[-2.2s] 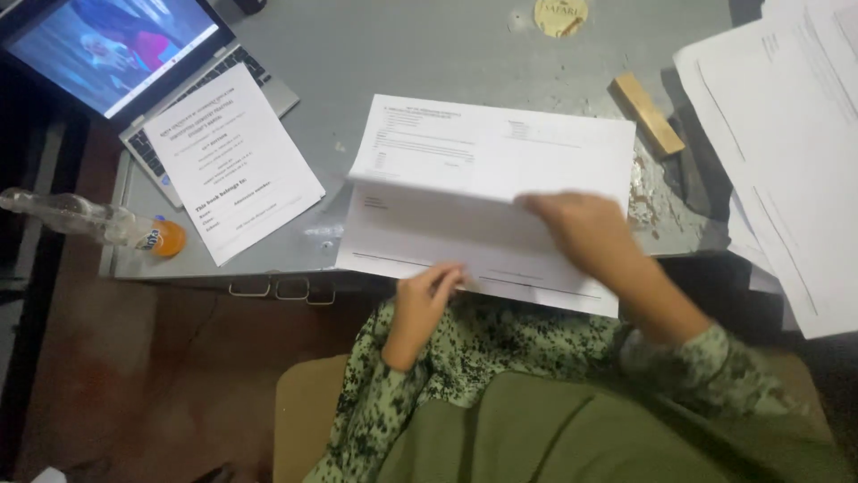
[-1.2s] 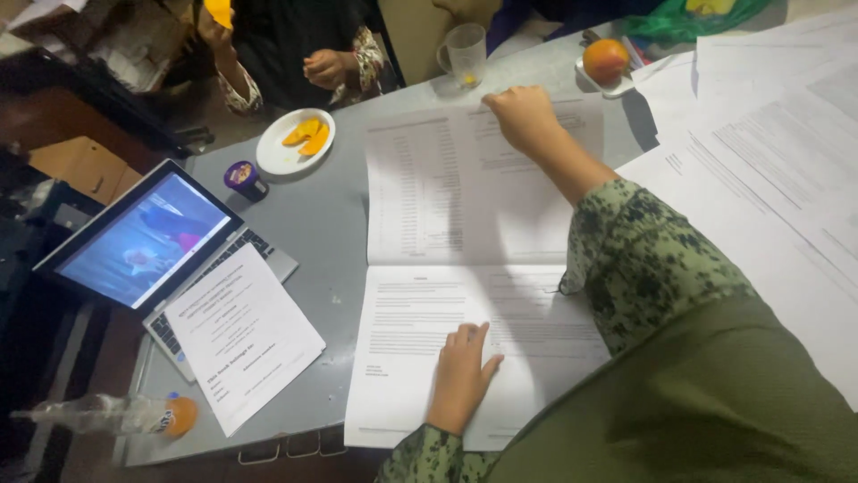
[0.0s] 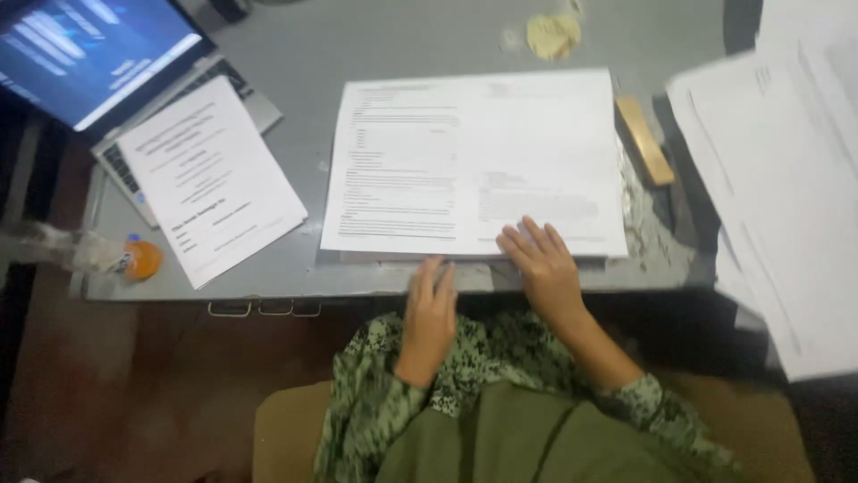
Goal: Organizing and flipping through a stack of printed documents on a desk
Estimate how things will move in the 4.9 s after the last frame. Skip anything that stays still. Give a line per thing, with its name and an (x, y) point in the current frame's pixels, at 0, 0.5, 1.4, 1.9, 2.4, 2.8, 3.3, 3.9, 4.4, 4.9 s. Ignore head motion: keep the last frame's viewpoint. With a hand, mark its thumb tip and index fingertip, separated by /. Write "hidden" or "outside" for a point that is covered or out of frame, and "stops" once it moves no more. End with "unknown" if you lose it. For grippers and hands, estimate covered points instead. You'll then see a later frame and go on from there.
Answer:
folded stack of printed sheets: (476, 166) (469, 164) (473, 160) (473, 160) (473, 160) (473, 160) (473, 160) (473, 160) (473, 166) (463, 205)
left hand: (456, 289)/(452, 259) (501, 295)/(474, 256) (499, 293)/(473, 256) (502, 292)/(474, 255) (500, 291)/(474, 254) (500, 290)/(473, 253) (502, 292)/(474, 255) (500, 293)/(474, 253) (454, 293)/(459, 296) (444, 292)/(448, 291)
right hand: (518, 251)/(498, 238) (515, 246)/(496, 236) (510, 242)/(503, 239) (510, 246)/(503, 240) (510, 247)/(504, 244) (511, 245)/(505, 243) (511, 246)/(505, 245) (510, 248)/(505, 246) (493, 280)/(501, 253) (488, 292)/(483, 292)

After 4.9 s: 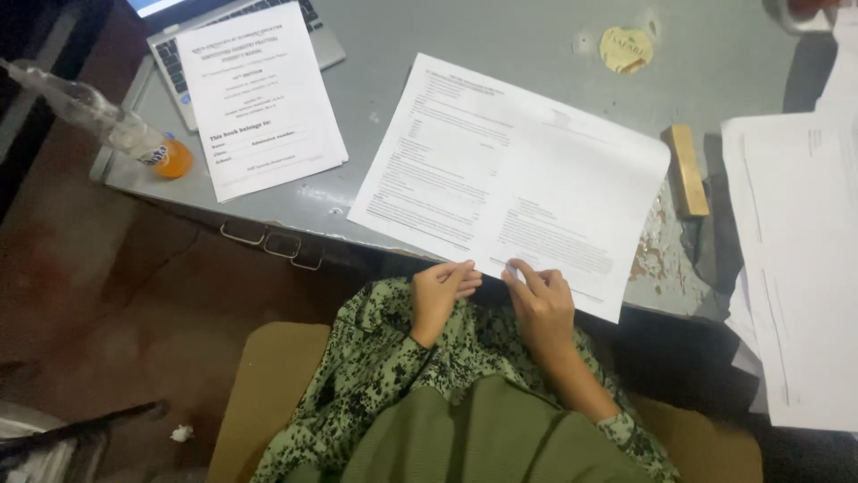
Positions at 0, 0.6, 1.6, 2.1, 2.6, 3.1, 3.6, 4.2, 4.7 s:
folded stack of printed sheets: (509, 185) (522, 181) (509, 201) (507, 199) (508, 201) (497, 187) (500, 157) (498, 136) (491, 141)
left hand: (470, 263)/(471, 265) (458, 233)/(445, 229) (422, 186)/(411, 177) (421, 186)/(411, 177) (421, 185)/(411, 177) (420, 173)/(404, 164) (421, 134)/(404, 123) (415, 117)/(402, 108) (408, 116)/(399, 105)
right hand: (510, 274)/(506, 274) (471, 287)/(468, 266) (461, 248)/(451, 200) (458, 244)/(451, 198) (455, 242)/(451, 194) (525, 222)/(547, 193) (557, 188)/(567, 164) (546, 170)/(574, 151) (542, 173)/(576, 151)

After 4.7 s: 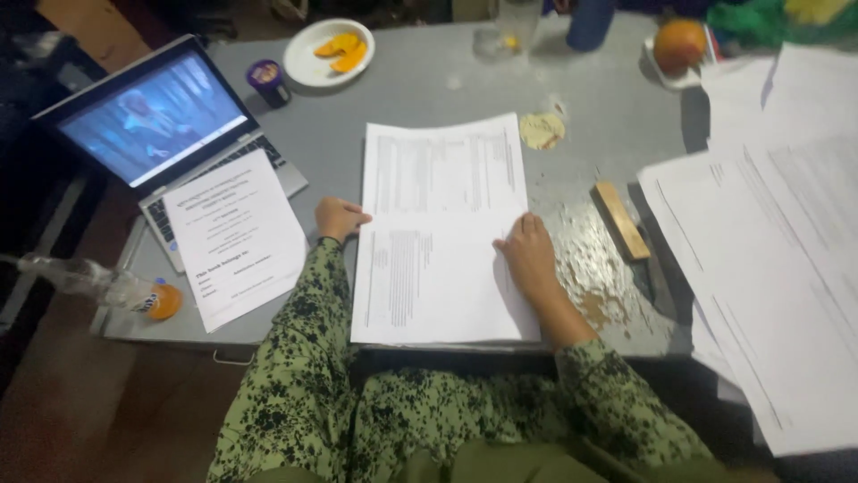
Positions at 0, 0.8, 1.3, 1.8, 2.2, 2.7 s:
left hand: (368, 216)/(359, 208) (367, 214)/(359, 211) (480, 252)/(492, 234) (462, 338)/(480, 312) (499, 235)/(510, 210) (512, 236)/(511, 209)
right hand: (494, 243)/(519, 218) (493, 245)/(510, 221) (491, 246)/(507, 221) (498, 244)/(510, 218) (503, 238)/(508, 217) (509, 269)/(520, 246)

